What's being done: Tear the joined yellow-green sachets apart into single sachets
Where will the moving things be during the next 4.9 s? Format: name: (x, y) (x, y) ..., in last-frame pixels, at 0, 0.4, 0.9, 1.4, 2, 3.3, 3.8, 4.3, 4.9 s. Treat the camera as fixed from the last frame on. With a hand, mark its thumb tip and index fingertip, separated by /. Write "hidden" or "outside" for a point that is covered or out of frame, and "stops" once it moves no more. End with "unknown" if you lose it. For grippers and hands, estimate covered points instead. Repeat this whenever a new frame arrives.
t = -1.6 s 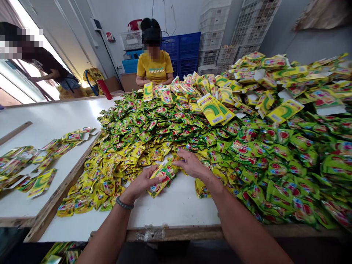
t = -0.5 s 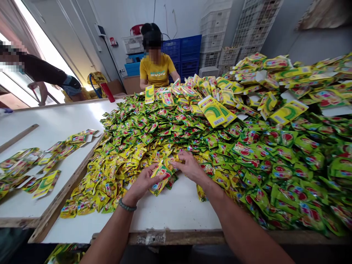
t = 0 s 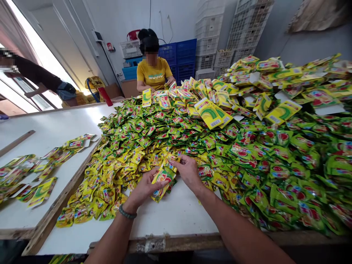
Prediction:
left hand: (167, 180)/(167, 173) (166, 180)/(166, 169) (165, 178)/(165, 170) (166, 180)/(166, 174) (163, 179)/(165, 173) (161, 173)/(163, 170) (161, 174)/(165, 172) (160, 185)/(161, 178) (153, 174)/(147, 173)

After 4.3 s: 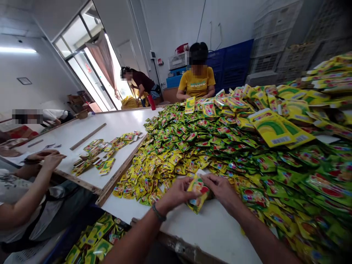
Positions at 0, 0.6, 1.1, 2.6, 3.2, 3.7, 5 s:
yellow-green printed carton: (209, 109) (209, 109) (209, 109) (209, 109) (209, 109) hidden (196, 180)
green sachet: hidden (200, 192) (208, 179) (213, 172) stops
left hand: (198, 191)/(198, 185) (188, 179)/(182, 177) (198, 181)/(191, 177) (184, 122)/(183, 123) (213, 106)/(205, 107) unknown
right hand: (201, 175)/(200, 181) (199, 201)/(202, 188) (205, 177)/(205, 175) (209, 168)/(209, 170) (207, 171)/(210, 163) (208, 170)/(210, 164) (211, 170)/(212, 166)

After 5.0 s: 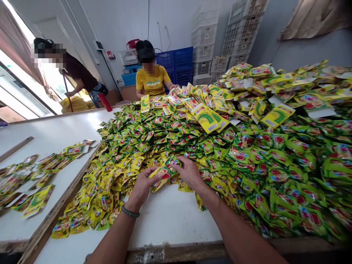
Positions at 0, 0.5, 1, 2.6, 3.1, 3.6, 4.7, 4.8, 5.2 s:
yellow-green printed carton: (160, 178) (160, 178) (137, 167) hidden hidden hidden hidden hidden hidden
yellow-green printed carton: (206, 119) (206, 119) (206, 119) (206, 119) (206, 119) (193, 112) (173, 198) (165, 183) (162, 181)
yellow sachet: hidden hidden hidden (171, 165) (178, 159) (176, 159) (179, 159) stops
left hand: (163, 175)/(162, 170) (162, 172)/(160, 169) (129, 162)/(127, 161) (170, 170)/(167, 169) (190, 124)/(182, 122) (198, 115)/(183, 105) (175, 199)/(167, 194) (168, 185)/(163, 183) (163, 176)/(161, 176)
right hand: (171, 165)/(172, 161) (171, 167)/(167, 169) (175, 161)/(174, 159) (170, 163)/(172, 164) (176, 158)/(178, 157) (176, 163)/(175, 156) (177, 157)/(178, 153) stops

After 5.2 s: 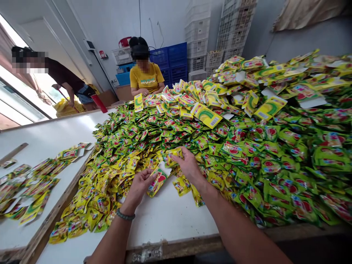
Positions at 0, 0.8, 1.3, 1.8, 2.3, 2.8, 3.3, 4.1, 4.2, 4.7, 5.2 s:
yellow-green printed carton: (139, 103) (139, 103) (139, 103) (139, 103) (139, 103) (139, 103) (139, 103) (140, 99) (145, 98) (152, 172) (162, 174)
yellow sachet: (174, 156) (166, 165) hidden hidden hidden hidden hidden hidden hidden hidden hidden
green sachet: hidden hidden hidden hidden hidden (171, 163) (165, 169) (164, 170) (165, 169) (170, 166) (172, 163)
right hand: (172, 155)/(173, 152) (165, 163)/(166, 163) (160, 167)/(158, 174) (183, 157)/(185, 158) (174, 163)/(177, 166) (167, 164)/(170, 157) (162, 170)/(164, 163) (165, 173)/(163, 167) (164, 171)/(163, 166) (169, 163)/(169, 161) (169, 164)/(171, 157)

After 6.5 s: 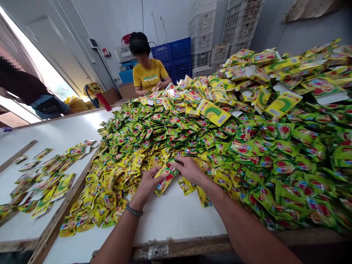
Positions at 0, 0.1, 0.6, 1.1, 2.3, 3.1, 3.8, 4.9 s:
yellow-green printed carton: (164, 180) (164, 179) (160, 181) (33, 183) hidden hidden hidden hidden
yellow sachet: hidden hidden hidden hidden hidden (179, 157) (173, 164) hidden
left hand: (168, 175)/(168, 169) (168, 174)/(167, 169) (168, 174)/(168, 170) (105, 153)/(101, 150) (164, 163)/(164, 164) (155, 157)/(150, 160) (164, 167)/(159, 162) unknown
right hand: (172, 163)/(173, 166) (172, 163)/(173, 163) (166, 166)/(165, 165) (187, 157)/(185, 156) (169, 166)/(170, 167) (177, 157)/(177, 152) (172, 163)/(173, 158) unknown

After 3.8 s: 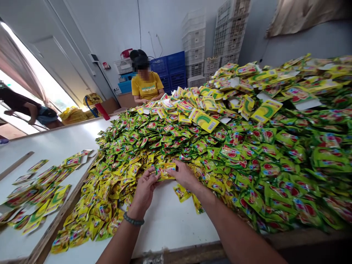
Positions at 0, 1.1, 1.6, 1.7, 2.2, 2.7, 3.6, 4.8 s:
yellow-green printed carton: (204, 121) hidden hidden hidden (158, 177) (155, 187) (156, 185) hidden
yellow sachet: (167, 171) hidden hidden hidden (172, 167) (169, 174) hidden hidden

